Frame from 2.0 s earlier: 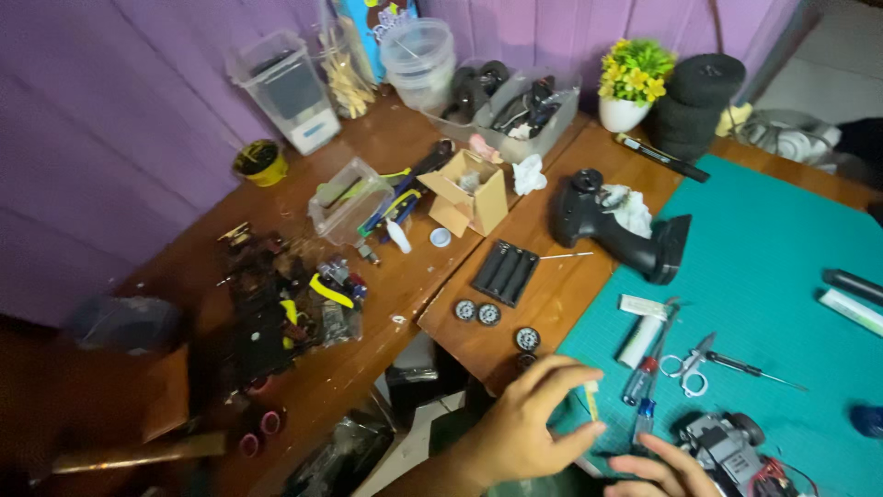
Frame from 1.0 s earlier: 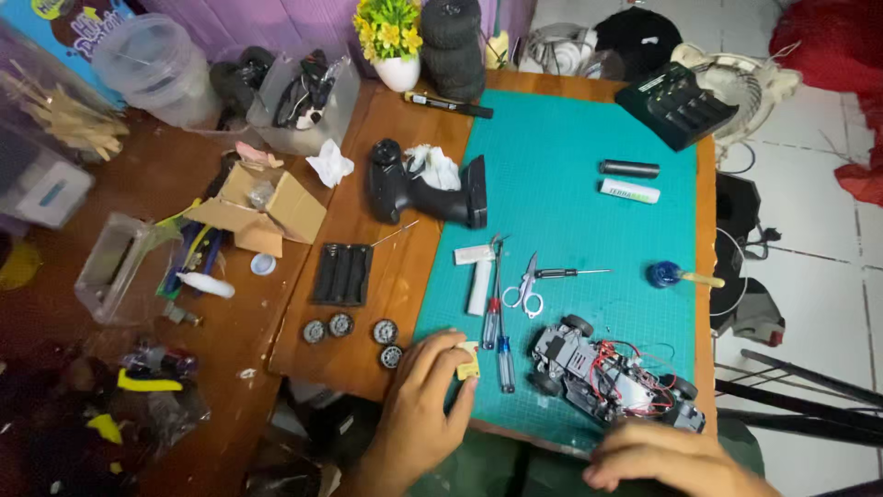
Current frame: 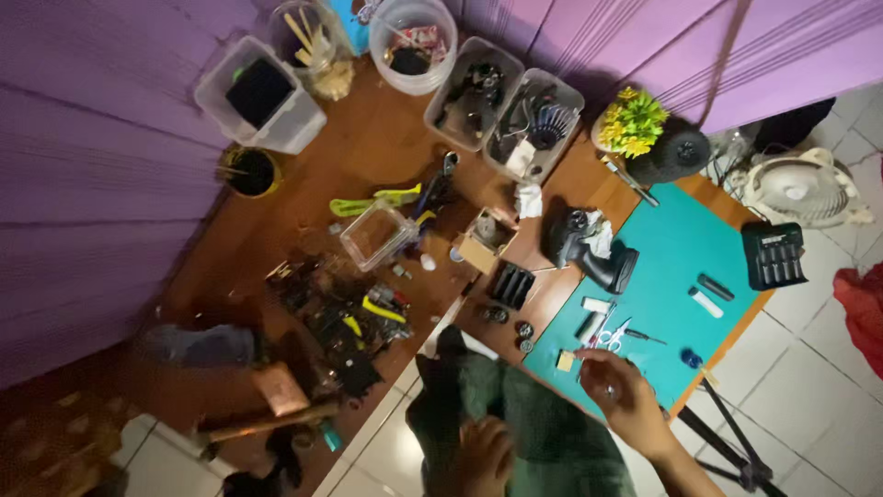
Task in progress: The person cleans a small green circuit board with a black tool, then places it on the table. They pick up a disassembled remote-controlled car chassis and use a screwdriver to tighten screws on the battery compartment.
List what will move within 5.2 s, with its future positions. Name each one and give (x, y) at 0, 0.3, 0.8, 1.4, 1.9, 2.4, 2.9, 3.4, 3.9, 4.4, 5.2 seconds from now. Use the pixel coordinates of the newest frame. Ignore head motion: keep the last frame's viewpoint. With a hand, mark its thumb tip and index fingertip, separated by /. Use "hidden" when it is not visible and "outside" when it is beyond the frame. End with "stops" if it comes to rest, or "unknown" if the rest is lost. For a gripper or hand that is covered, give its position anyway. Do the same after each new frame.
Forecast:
small clear glass bottle: hidden hidden hidden (738, 379) (674, 475) outside (655, 494) outside outside outside outside
black bottle cap with brush: hidden hidden hidden (787, 373) (687, 447) (688, 489) (662, 481) outside hidden hidden hidden
RC car chassis with red wires: (638, 425) (638, 425) (638, 425) (638, 425) (638, 425) outside outside outside stops
left hand: (517, 440)/(510, 440) (517, 457)/(510, 443) (524, 485)/(487, 469) outside (681, 492)/(686, 462) outside/(691, 490) (656, 495)/(668, 484) outside outside outside outside/(635, 492)
right hand: (586, 385)/(578, 360) (594, 253)/(602, 256) (524, 152)/(544, 147) (771, 386)/(778, 360) (682, 466)/(692, 440) outside outside outside outside outside outside

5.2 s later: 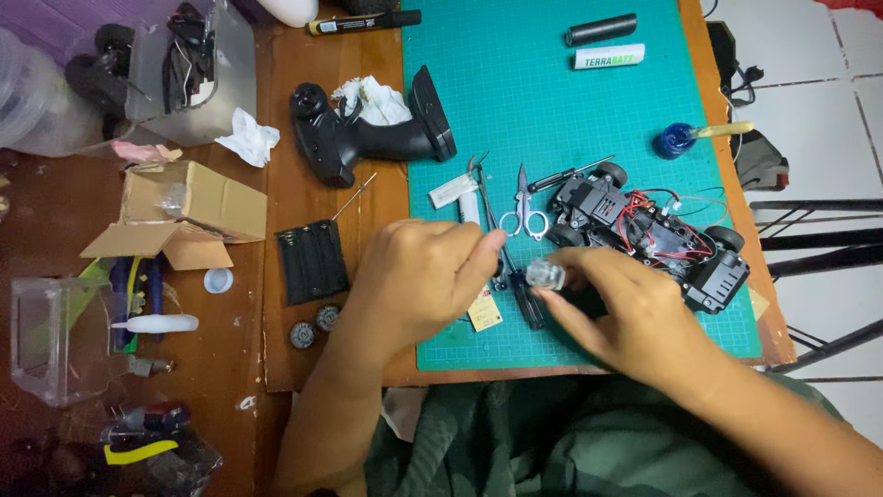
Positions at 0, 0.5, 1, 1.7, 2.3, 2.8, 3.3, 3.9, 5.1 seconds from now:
small green circuit board with tan back: (483, 311) (483, 311) (465, 319) (626, 368) (641, 364) (647, 365) (649, 364) (651, 363) (643, 356)
small clear glass bottle: (544, 275) (562, 290) stops
black bottle cap with brush: hidden (455, 242) (442, 248) (584, 379) (610, 389) (607, 371) (607, 381) (596, 365) (611, 361)
left hand: (499, 239)/(468, 261) (442, 196)/(433, 263) (430, 199)/(419, 266) (575, 364)/(540, 366) (644, 404)/(589, 393) (634, 381)/(577, 379) (641, 391)/(582, 387) (630, 377)/(568, 375) (631, 389)/(596, 361)
right hand: (542, 296)/(559, 258) (557, 318)/(575, 256) (482, 337)/(466, 297) (673, 389)/(588, 342) (688, 388)/(604, 329) (692, 389)/(609, 329) (692, 389)/(613, 328) (693, 385)/(614, 326) (685, 376)/(614, 322)

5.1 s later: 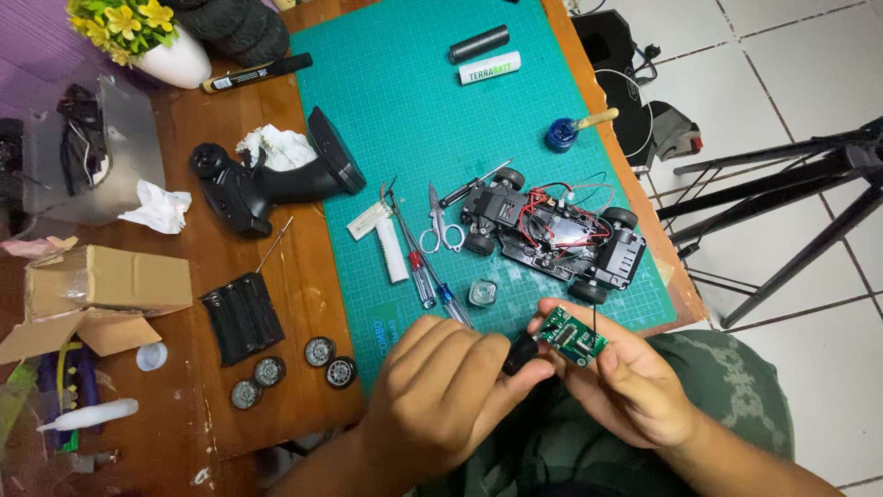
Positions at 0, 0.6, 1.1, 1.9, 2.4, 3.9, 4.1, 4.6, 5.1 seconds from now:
black bottle cap with brush: (520, 353) (521, 355) (519, 352) (532, 363) (532, 363) (551, 365) (549, 380) (549, 367) (562, 386)
left hand: (545, 376)/(504, 358) (545, 377)/(503, 363) (545, 372)/(497, 357) (547, 392)/(493, 390) (550, 392)/(501, 387) (578, 379)/(532, 371) (578, 388)/(529, 379) (575, 373)/(528, 366) (574, 401)/(541, 392)

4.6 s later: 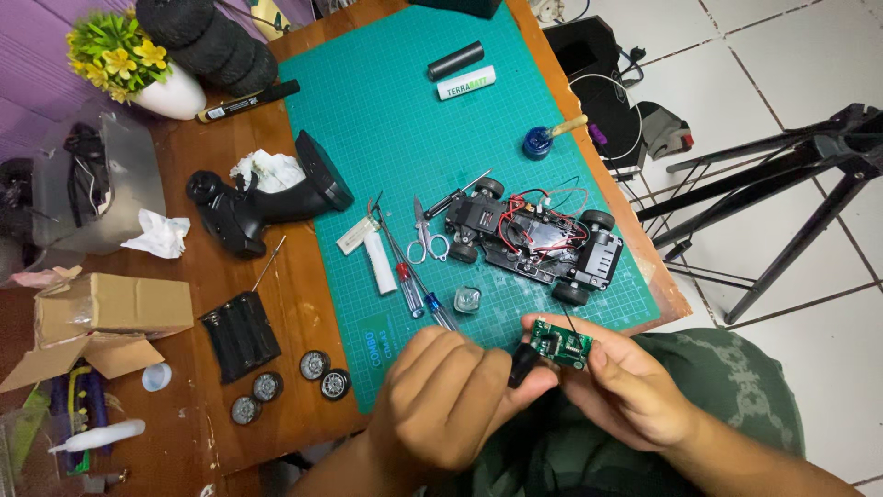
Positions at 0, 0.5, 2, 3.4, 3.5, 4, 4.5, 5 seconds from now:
small green circuit board with tan back: (560, 344) (558, 342) (560, 346) (577, 319) (572, 320) (536, 311) (527, 306) (516, 313)
black bottle cap with brush: (523, 364) (538, 383) (533, 374) (443, 298) (445, 297) (450, 294) hidden hidden
left hand: (549, 370)/(501, 364) (551, 398)/(516, 389) (546, 398)/(507, 381) (453, 317)/(439, 284) (453, 314)/(443, 284) (465, 313)/(463, 284) (467, 308)/(463, 285) (476, 326)/(474, 303)
right hand: (599, 349)/(536, 322) (597, 350)/(531, 319) (598, 347)/(536, 322) (609, 322)/(552, 295) (605, 324)/(546, 294) (568, 313)/(511, 290) (559, 308)/(503, 287) (550, 308)/(489, 290)

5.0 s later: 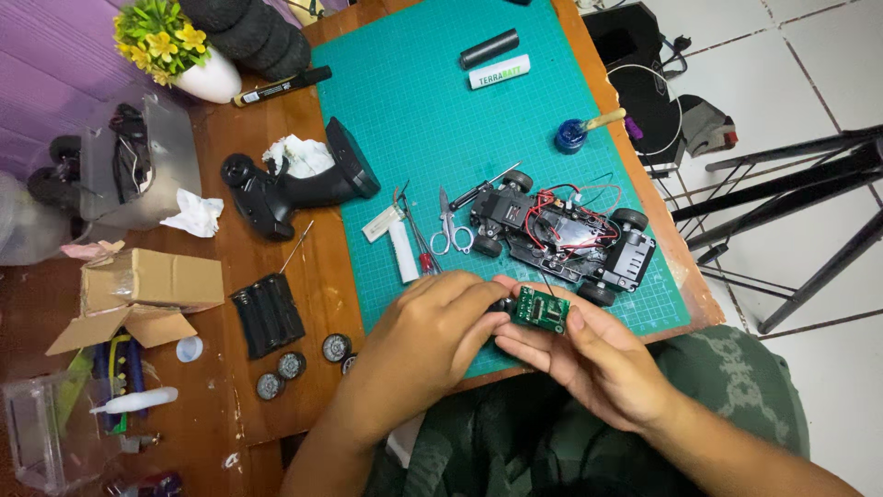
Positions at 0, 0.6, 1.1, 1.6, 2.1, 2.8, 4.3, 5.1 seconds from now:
small green circuit board with tan back: (541, 309) (571, 327) (589, 339) (590, 336) stops
black bottle cap with brush: hidden (476, 328) (535, 340) (540, 339) (539, 334) (549, 345) (560, 356) (573, 364)
left hand: (500, 321)/(500, 297) (478, 340)/(461, 309) (537, 358)/(520, 326) (539, 357)/(522, 325) (537, 355)/(522, 325) (548, 376)/(535, 336) (565, 387)/(548, 347) (574, 394)/(562, 354)
right hand: (578, 306)/(514, 285) (609, 329)/(537, 301) (628, 341)/(555, 315) (629, 339)/(555, 314) (635, 338)/(562, 313) (636, 336)/(563, 309) (632, 328)/(562, 320) (632, 329)/(564, 318)

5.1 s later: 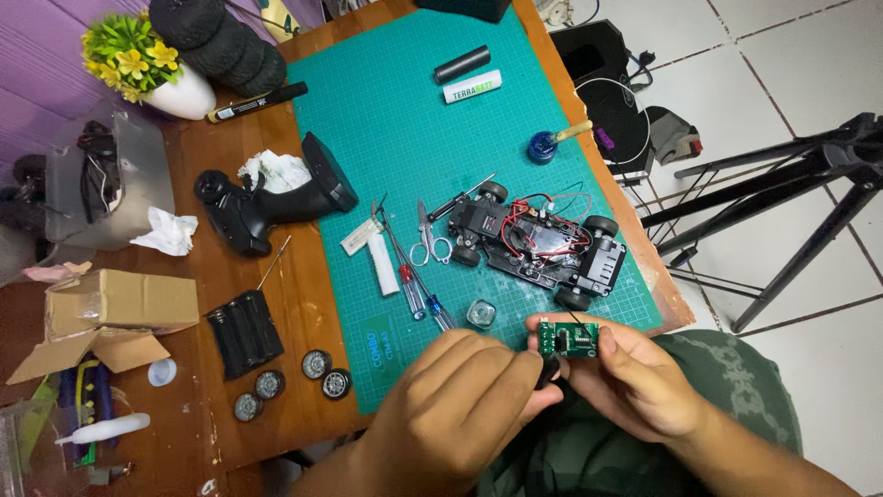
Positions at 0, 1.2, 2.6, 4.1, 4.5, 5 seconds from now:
small green circuit board with tan back: (568, 338) (568, 341) (565, 345) (521, 315) (527, 333) (533, 363)
black bottle cap with brush: (548, 370) (535, 359) (552, 371) (464, 307) (462, 320) (455, 332)
left hand: (550, 400)/(536, 360) (552, 382)/(523, 351) (564, 402)/(539, 362) (479, 320)/(455, 313) (463, 347)/(450, 318) (463, 356)/(440, 332)
right hand: (608, 334)/(543, 325) (607, 340)/(541, 323) (605, 345)/(535, 332) (555, 307)/(495, 297) (560, 341)/(505, 308) (558, 383)/(514, 324)

